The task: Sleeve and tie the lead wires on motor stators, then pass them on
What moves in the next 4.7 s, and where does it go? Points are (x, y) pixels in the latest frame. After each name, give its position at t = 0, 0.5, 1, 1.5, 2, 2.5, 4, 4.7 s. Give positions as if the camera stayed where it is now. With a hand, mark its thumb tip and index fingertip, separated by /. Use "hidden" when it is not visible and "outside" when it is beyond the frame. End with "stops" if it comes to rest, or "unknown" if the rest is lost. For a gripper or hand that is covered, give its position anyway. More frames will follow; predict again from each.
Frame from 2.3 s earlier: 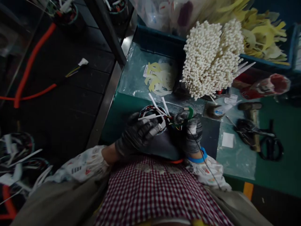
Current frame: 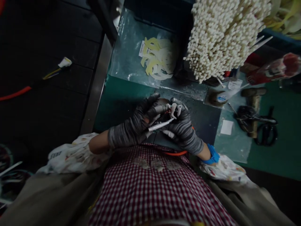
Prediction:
motor stator with orange cable: (164, 116) (164, 117) (166, 114) (167, 115) (146, 103) (146, 103) (146, 105) (147, 106)
left hand: (159, 126)/(168, 108) (160, 130)/(164, 107) (164, 123)/(171, 105) (163, 123)/(170, 109) (144, 110)/(143, 87) (132, 121)/(148, 117) (153, 119)/(154, 115) (150, 117)/(151, 116)
right hand: (158, 130)/(157, 117) (156, 129)/(163, 111) unknown

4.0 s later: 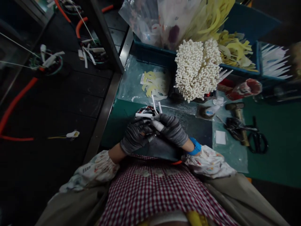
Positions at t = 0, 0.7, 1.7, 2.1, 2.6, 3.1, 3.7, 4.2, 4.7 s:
left hand: (154, 133)/(155, 129) (151, 131)/(152, 130) (154, 134)/(154, 128) (154, 134)/(154, 128) (143, 131)/(152, 130) (132, 133)/(144, 133) (145, 130)/(144, 128) (148, 132)/(145, 130) (148, 132)/(147, 130)
right hand: (151, 121)/(149, 122) (157, 131)/(154, 129) (153, 148)/(148, 146) (155, 141)/(152, 140) (155, 119)/(156, 107) (153, 112)/(151, 99) (188, 105)/(194, 106) (171, 139)/(180, 145) (167, 154)/(160, 151)

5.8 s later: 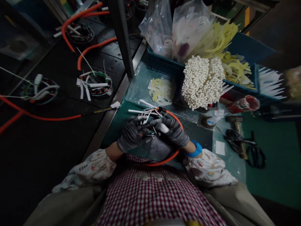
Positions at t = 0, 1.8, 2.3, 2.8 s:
motor stator with orange cable: (150, 122) (151, 121) (151, 132) (155, 134)
curved green circuit board: hidden (155, 127) (156, 137) (160, 137)
white cable tie: (154, 131) hidden (153, 154) (156, 155)
left hand: (149, 135)/(148, 132) (148, 117)/(146, 107) (146, 134)/(148, 123) (150, 137)/(154, 124)

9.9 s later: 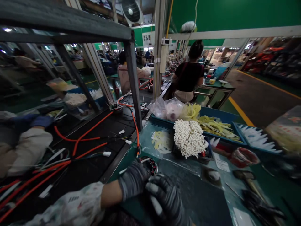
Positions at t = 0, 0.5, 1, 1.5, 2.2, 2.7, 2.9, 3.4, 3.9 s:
motor stator with orange cable: (148, 169) (151, 178) (154, 169) (155, 179) (152, 185) (154, 179) (153, 181) (153, 180) (155, 177)
left hand: (150, 181)/(149, 172) (139, 147)/(142, 143) unknown
right hand: (153, 195)/(146, 186) (139, 204)/(144, 171) (159, 181)/(152, 174) (173, 202)/(167, 197) (160, 191)/(154, 185) (170, 182)/(170, 169) (171, 179)/(169, 175) (176, 194)/(179, 179) (173, 204)/(171, 186)

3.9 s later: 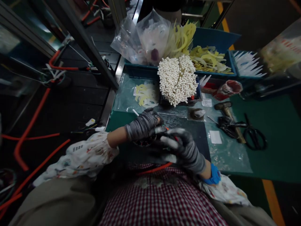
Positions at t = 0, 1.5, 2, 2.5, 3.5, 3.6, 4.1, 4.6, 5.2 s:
motor stator with orange cable: (145, 133) (144, 132) (147, 133) (147, 135) (146, 140) (146, 140) (145, 142) (154, 141) (154, 143)
curved green circuit board: hidden (169, 124) (165, 128) (161, 131) hidden hidden hidden hidden hidden
curved yellow insulation sheet: hidden (135, 104) (152, 141) hidden hidden hidden hidden hidden hidden
left hand: (164, 128)/(159, 128) (131, 114)/(132, 103) (143, 147)/(150, 142) unknown
right hand: (164, 149)/(160, 138) (167, 130)/(161, 130) unknown

